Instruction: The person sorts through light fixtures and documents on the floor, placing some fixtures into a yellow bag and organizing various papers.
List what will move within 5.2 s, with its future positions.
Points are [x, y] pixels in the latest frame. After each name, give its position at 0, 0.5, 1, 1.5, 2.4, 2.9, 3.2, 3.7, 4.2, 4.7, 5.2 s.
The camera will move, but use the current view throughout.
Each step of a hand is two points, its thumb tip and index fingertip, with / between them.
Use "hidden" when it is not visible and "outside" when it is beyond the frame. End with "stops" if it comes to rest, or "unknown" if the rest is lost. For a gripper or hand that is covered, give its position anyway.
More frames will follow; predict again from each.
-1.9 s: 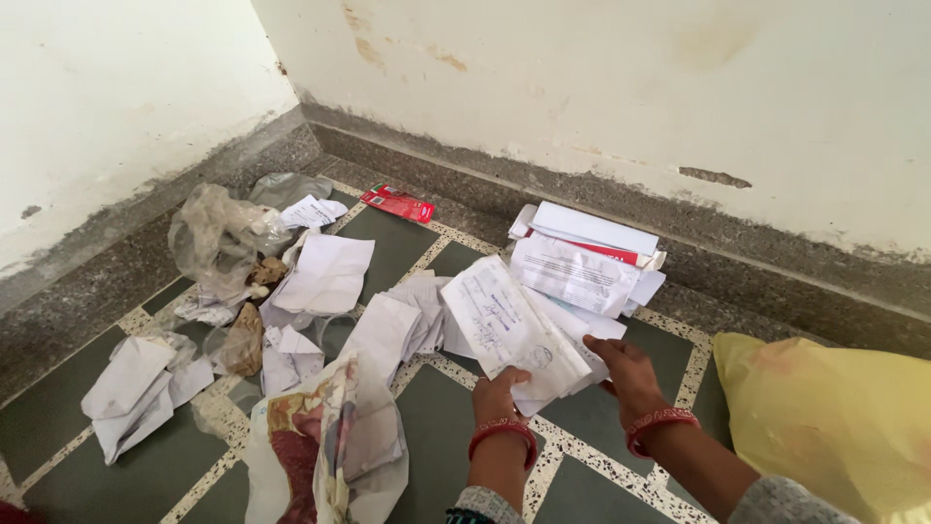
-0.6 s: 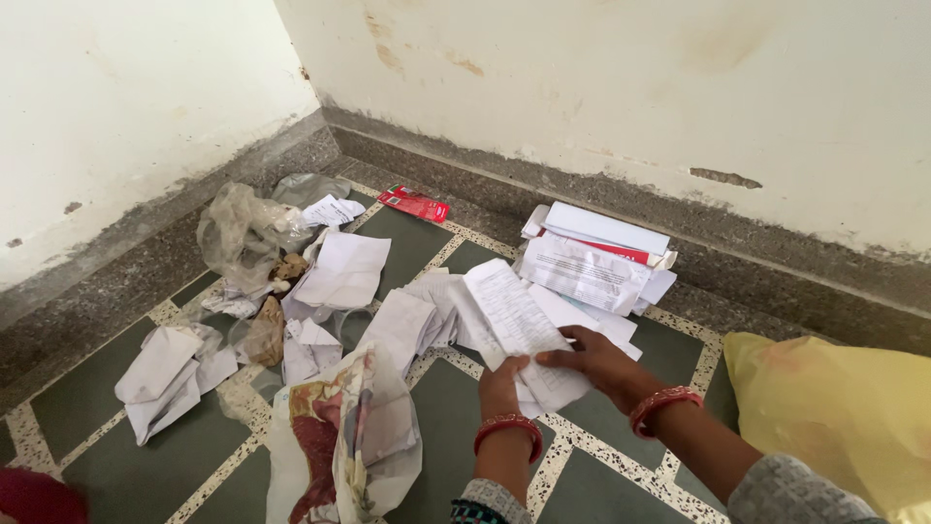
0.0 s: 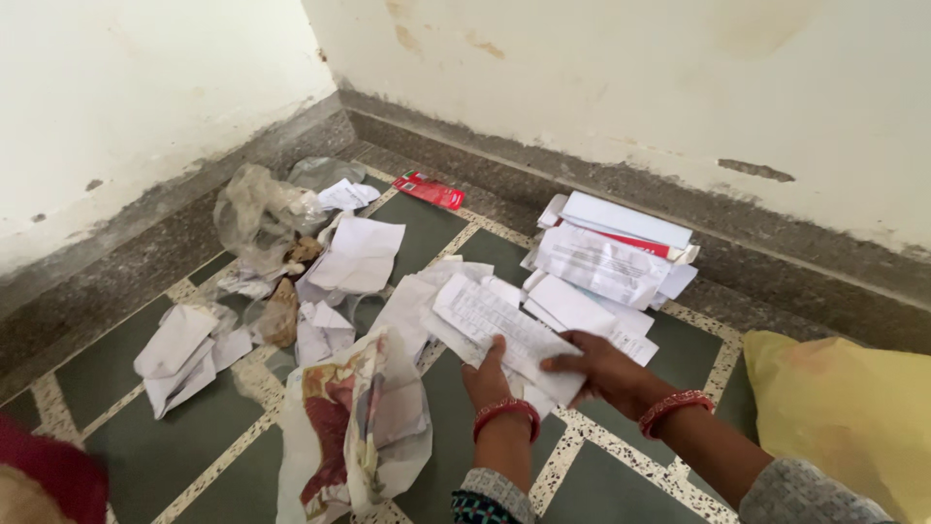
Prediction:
bunch of folded handwritten papers: [506, 339] [461, 389] [399, 423] [379, 428] [371, 412] [371, 412] [371, 412] [371, 412] hidden hidden hidden
white plastic bag with red print: [352, 425] [352, 425] [352, 425] [352, 425] [352, 425] [352, 425] [352, 425] [352, 425] [352, 425] [269, 484] [362, 437]
long folded white papers: [586, 317] [586, 317] [586, 317] [586, 317] [586, 317] [565, 333] [547, 374] [498, 404] [441, 414] [437, 398] [473, 399]
left hand: [500, 338]/[491, 338] [404, 419]/[404, 433] [405, 461]/[420, 452] [402, 480]/[417, 467] [503, 445]/[505, 433] [559, 407]/[550, 391] [532, 398]/[507, 387] [467, 415]/[444, 419] [400, 454]/[382, 447] [352, 441]/[336, 431] [388, 419]/[386, 406]
right hand: [540, 361]/[552, 343] [504, 362]/[506, 364] [434, 400]/[438, 395] [388, 411]/[389, 402] [476, 369]/[486, 358] [580, 389]/[603, 327] [583, 421]/[581, 356] [543, 445]/[522, 382] [492, 449]/[466, 390] [476, 430]/[468, 379] [520, 439]/[508, 387]

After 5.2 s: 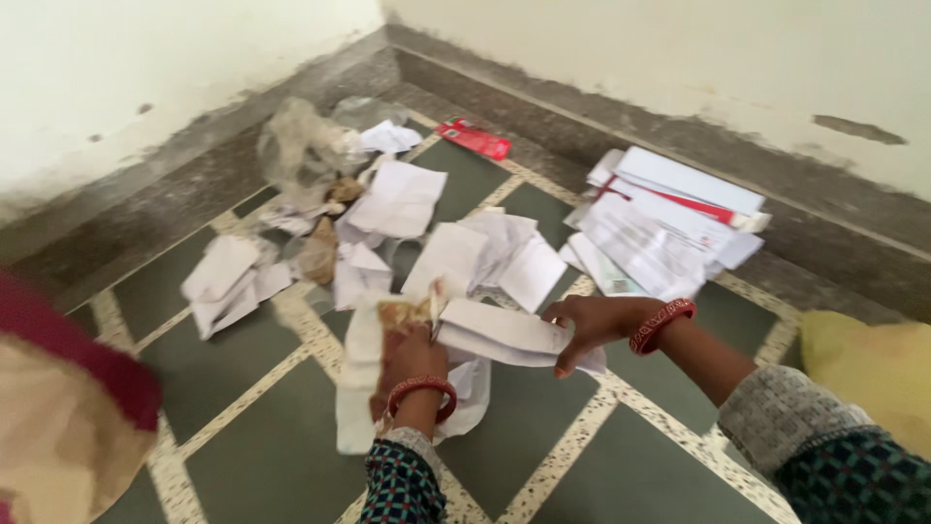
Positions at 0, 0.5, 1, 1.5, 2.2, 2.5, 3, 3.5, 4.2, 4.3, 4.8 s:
white plastic bag with red print: [404, 364] [477, 330] [522, 334] [526, 330] [526, 347] [536, 339] [584, 339] [910, 340] outside outside outside
long folded white papers: [516, 336] [603, 334] [571, 329] hidden hidden hidden hidden hidden hidden hidden hidden
yellow plastic bag: [873, 371] [873, 371] [873, 371] [873, 371] outside outside stops
left hand: [432, 348]/[429, 337] [519, 295]/[503, 296] [568, 298]/[555, 284] [576, 294]/[557, 276] [627, 323]/[607, 286] [573, 322]/[537, 260] [582, 306]/[571, 307] [882, 322]/[855, 309] outside outside outside
right hand: [565, 375]/[552, 328] [650, 380]/[635, 328] [563, 363]/[568, 304] [583, 354]/[581, 346] [845, 379]/[853, 377] [711, 341]/[720, 342] [633, 343]/[635, 339] outside outside outside outside

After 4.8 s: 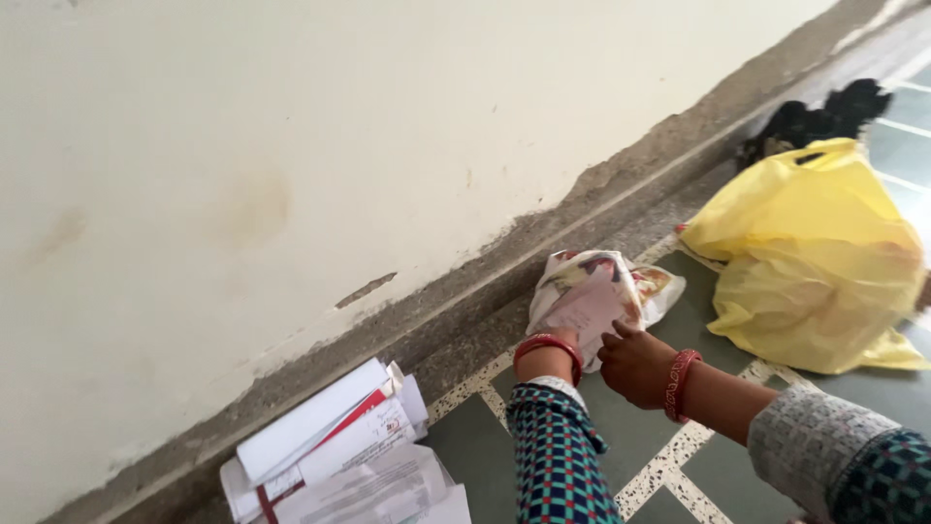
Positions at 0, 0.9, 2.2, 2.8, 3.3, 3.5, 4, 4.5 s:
white plastic bag with red print: [599, 295] [606, 298] [630, 308] stops
creased white printed sheet: [371, 492] [371, 492] [369, 515] outside outside outside outside [582, 452]
left hand: [576, 315]/[575, 306] [591, 304]/[589, 301] outside outside [309, 520]/outside outside outside/[475, 506] [567, 442]/[565, 439]
right hand: [627, 386]/[628, 380] [623, 343]/[617, 328] [464, 511]/[464, 484] [427, 521]/[439, 476] outside outside [475, 463]/[477, 462] [591, 403]/[586, 413]

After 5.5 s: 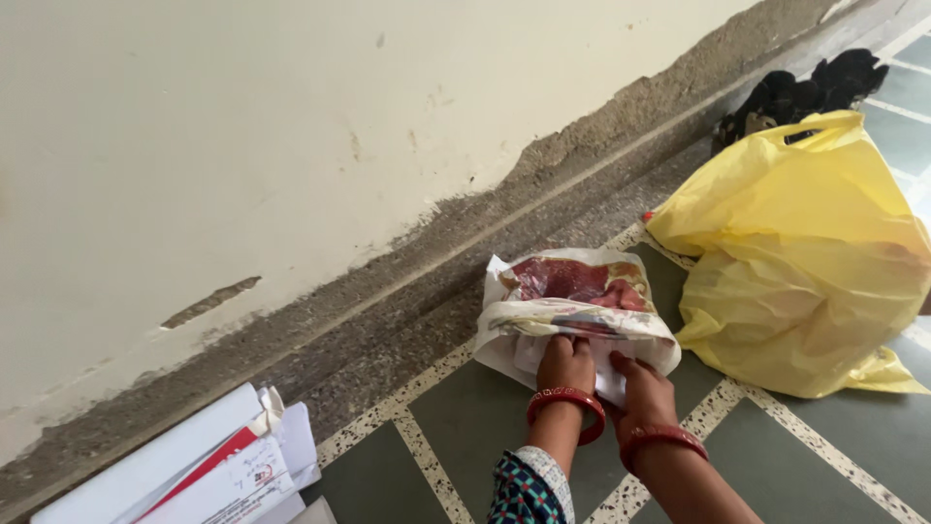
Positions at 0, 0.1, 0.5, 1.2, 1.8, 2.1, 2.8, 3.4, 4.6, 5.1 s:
plain white envelope: outside outside outside outside outside outside outside outside [643, 484] [648, 433]
left hand: [582, 336]/[570, 338] [585, 341]/[569, 338] [590, 354]/[572, 360] [570, 402]/[558, 389] [541, 474]/[536, 410] outside/[427, 503] outside outside [567, 429]/[559, 422] [561, 388]/[534, 355]
right hand: [618, 354]/[617, 350] [626, 349]/[628, 343] [600, 387]/[618, 347] [626, 383]/[613, 366] [554, 443]/[547, 412] [449, 518]/[445, 498] outside outside [711, 510]/[707, 479] [676, 450]/[686, 428]

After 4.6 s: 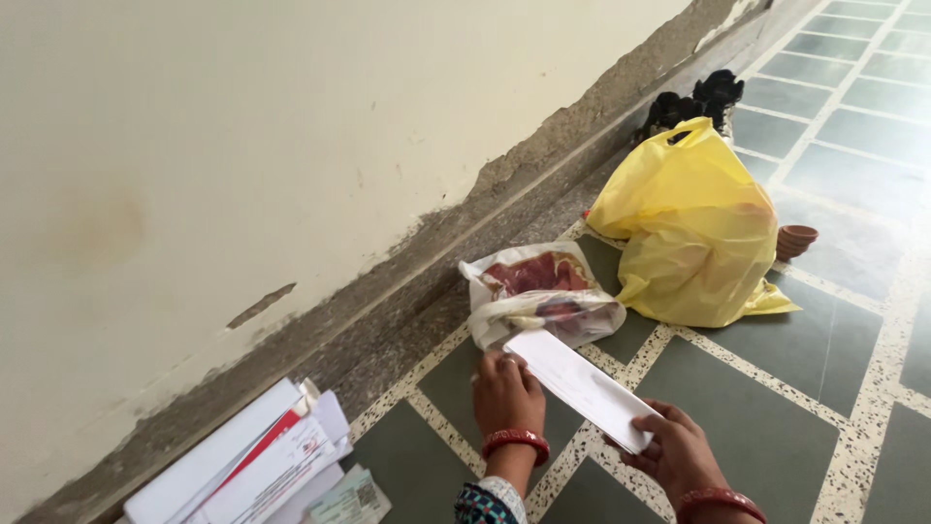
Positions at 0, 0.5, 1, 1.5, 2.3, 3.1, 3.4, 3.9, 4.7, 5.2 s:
white plastic bag with red print: [541, 294] [539, 289] [527, 302] [525, 326] [525, 326] [525, 326] [525, 326] [525, 326] [525, 326] [513, 307]
plain white envelope: [582, 389] [581, 361] [547, 350] hidden hidden hidden hidden hidden hidden hidden
stained off-white envelope: [339, 515] [339, 515] [339, 515] [339, 515] [339, 515] [339, 515] outside outside [534, 459] [638, 387]
left hand: [529, 373]/[523, 371] [522, 348]/[499, 327] [506, 381]/[499, 353] [497, 408]/[494, 377] [427, 482]/[420, 453] outside outside outside [490, 435]/[494, 416] [553, 372]/[553, 368]
right hand: [641, 419]/[640, 402] [612, 380]/[620, 367] [534, 351]/[549, 338] [512, 372]/[515, 376] [434, 454]/[434, 457] outside outside/[361, 521] [364, 513]/[344, 491] [552, 469]/[542, 434] [668, 410]/[662, 394]

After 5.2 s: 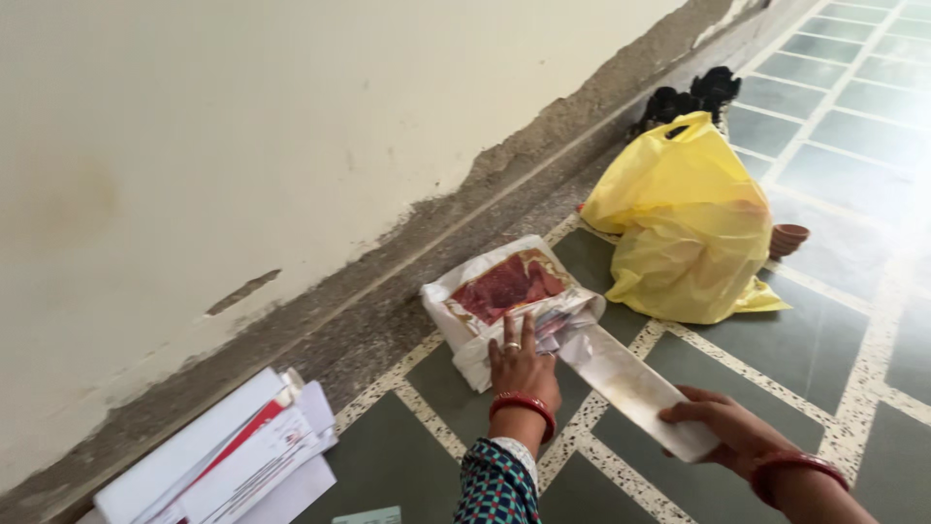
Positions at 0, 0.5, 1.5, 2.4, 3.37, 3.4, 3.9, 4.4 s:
white plastic bag with red print: [511, 303] [514, 290] [501, 296] [501, 321] stops
stained off-white envelope: [634, 387] [592, 346] [554, 322] hidden hidden hidden hidden hidden
white envelope with maroon print: [247, 470] [247, 470] [247, 470] [247, 470] [246, 500] [244, 501] [221, 472] [231, 471]
left hand: [550, 371]/[550, 366] [531, 330]/[532, 311] [521, 349]/[530, 334] [439, 383]/[443, 360] [230, 519]/[244, 519] [222, 517]/[240, 516] [210, 488]/[198, 486] [245, 501]/[214, 495]
right hand: [666, 412]/[659, 395] [607, 365]/[610, 355] [574, 314]/[582, 296] [453, 351]/[456, 335] [294, 483]/[302, 453] [291, 478]/[300, 449] [273, 489]/[276, 436] [270, 466]/[293, 402]

